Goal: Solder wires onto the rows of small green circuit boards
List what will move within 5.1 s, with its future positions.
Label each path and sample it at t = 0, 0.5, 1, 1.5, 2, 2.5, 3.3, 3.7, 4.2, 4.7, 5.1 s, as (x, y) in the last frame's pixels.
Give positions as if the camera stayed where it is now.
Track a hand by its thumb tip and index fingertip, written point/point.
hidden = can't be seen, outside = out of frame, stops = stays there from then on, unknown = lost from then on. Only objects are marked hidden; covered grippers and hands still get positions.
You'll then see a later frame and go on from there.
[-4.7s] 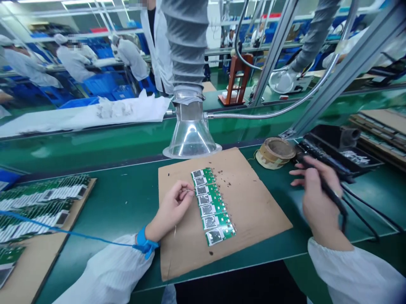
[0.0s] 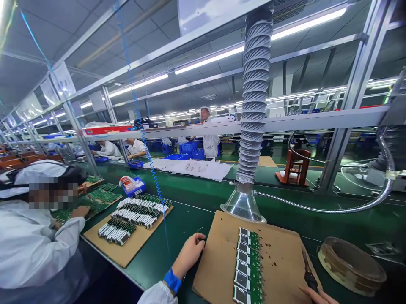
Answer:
black soldering iron: hidden hidden hidden (302, 274) (285, 268) (269, 263) outside outside outside outside outside
thin solder wire: hidden hidden hidden hidden (199, 299) (237, 258) (221, 272) stops
brown cardboard sheet: (254, 263) (254, 259) (252, 264) (245, 242) (241, 236) stops
left hand: (204, 241)/(205, 239) (211, 231)/(208, 239) (211, 227)/(209, 232) (209, 220)/(205, 224) (247, 279)/(243, 281) (232, 259)/(220, 260) (217, 271)/(208, 271) (217, 269)/(208, 269) (219, 269)/(209, 269) stops

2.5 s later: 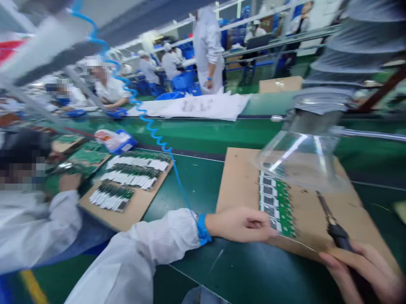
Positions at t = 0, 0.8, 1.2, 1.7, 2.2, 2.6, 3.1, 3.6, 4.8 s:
black soldering iron: (343, 243) outside outside outside outside outside outside outside (378, 298)
thin solder wire: (289, 240) (258, 251) (258, 249) (258, 247) (259, 247) (260, 247) (229, 250) (230, 256) (230, 239)
small green circuit board: (279, 230) (279, 230) (279, 230) (279, 230) (279, 230) (279, 230) (270, 233) (274, 246) (279, 244)
left hand: (279, 242)/(256, 237) (252, 249)/(241, 254) (252, 247)/(240, 251) (254, 245)/(242, 251) (257, 245)/(244, 250) (259, 247)/(244, 252) (261, 229)/(259, 235) (264, 240)/(265, 247) (265, 229)/(252, 231)
right hand: (320, 250)/(322, 258) (344, 298)/outside (335, 289)/(341, 297) (328, 286)/(333, 290) (328, 288)/(332, 288) (334, 292)/(341, 297) (371, 298)/(378, 301) (378, 297)/(384, 301) (353, 273)/(357, 278)

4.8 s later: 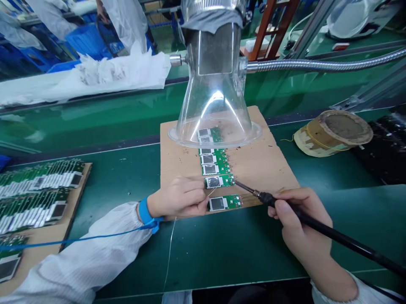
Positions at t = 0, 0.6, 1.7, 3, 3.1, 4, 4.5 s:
black soldering iron: (290, 210) (273, 210) (285, 205) (265, 193) (265, 193) (285, 180) (283, 176)
thin solder wire: (174, 226) (176, 222) (179, 218) (178, 202) (178, 202) (180, 200) (180, 197)
small green circuit board: (219, 181) (219, 181) (221, 180) (221, 189) stops
left hand: (209, 195)/(197, 205) (209, 198)/(200, 206) (209, 183)/(203, 189) (209, 178)/(198, 186) (209, 179)/(198, 187) (208, 172)/(208, 175) (208, 167)/(202, 175)
right hand: (275, 199)/(278, 201) (259, 202)/(262, 203) (279, 198)/(282, 199) (252, 186)/(254, 187) (251, 186)/(254, 187) (280, 169)/(281, 176) (276, 166)/(277, 172)

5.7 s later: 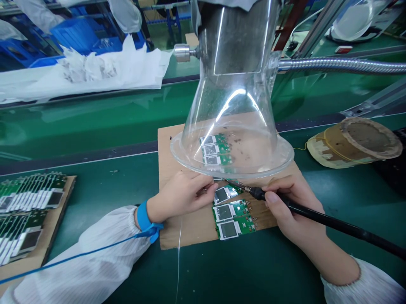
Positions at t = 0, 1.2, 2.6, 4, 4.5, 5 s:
black soldering iron: (276, 199) (304, 182) (277, 180) (292, 168) (273, 163) (265, 167)
thin solder wire: (181, 224) (177, 217) (177, 215) (180, 215) (179, 214) (182, 211)
small green circuit board: (218, 160) (218, 160) (218, 160) (220, 163) (222, 170) (222, 170)
left hand: (213, 185)/(209, 192) (212, 163)/(209, 169) (213, 173)/(204, 175) (210, 157)/(205, 162) (212, 154)/(203, 159) (209, 153)/(202, 159)
right hand: (263, 190)/(266, 194) (291, 167)/(291, 176) (261, 170)/(264, 171) (281, 155)/(283, 163) (260, 152)/(265, 158) (252, 155)/(247, 150)

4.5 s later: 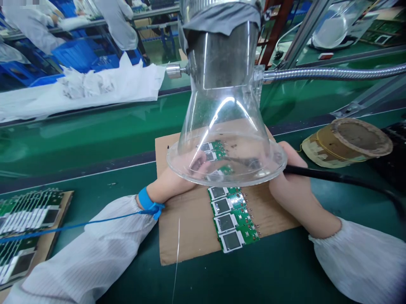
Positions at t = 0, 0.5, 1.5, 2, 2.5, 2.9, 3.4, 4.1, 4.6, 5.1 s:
black soldering iron: (270, 167) (263, 171) (265, 170) (276, 161) (273, 160) (260, 154) (259, 155) (258, 156) (266, 152) (352, 168)
thin solder wire: (179, 225) (182, 222) (183, 222) (184, 221) (180, 218) (177, 222) (180, 222) (181, 221) (179, 222) (169, 245)
small green circuit board: (214, 155) (214, 155) (214, 155) (214, 156) (218, 165) (218, 168) stops
left hand: (209, 160)/(201, 166) (207, 160)/(200, 166) (209, 159)/(202, 164) (206, 156)/(207, 157) (207, 152)/(205, 155) (206, 158)/(210, 152) (207, 156)/(204, 158) (206, 155)/(205, 155) (204, 155)/(204, 153) (194, 150)/(192, 148)
right hand: (257, 157)/(262, 162) (249, 161)/(243, 156) (250, 162)/(257, 165) (268, 147)/(271, 158) (262, 146)/(268, 156) (245, 145)/(259, 153) unknown

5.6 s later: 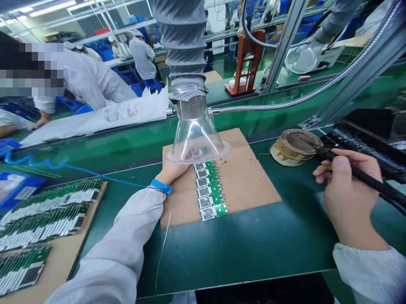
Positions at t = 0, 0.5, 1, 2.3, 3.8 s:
thin solder wire: (169, 221) (171, 224) (175, 221) (171, 232) (175, 238)
small green circuit board: (209, 191) (209, 191) (209, 191) (209, 191) (204, 170)
small green circuit board: (207, 182) (207, 182) (207, 182) (207, 182) (202, 168)
small green circuit board: (206, 173) (206, 173) (206, 173) (198, 167) (203, 167)
small green circuit board: (200, 154) (203, 159) (204, 162) (196, 162) (200, 163)
left hand: (198, 156)/(199, 148) (197, 158)/(194, 162) (201, 167)/(201, 163) (200, 172)/(203, 161) (202, 177)/(200, 158)
right hand: (328, 157)/(331, 155) (331, 157)/(331, 155) (331, 155)/(330, 154) (276, 189)/(275, 186) (205, 183)/(213, 179)

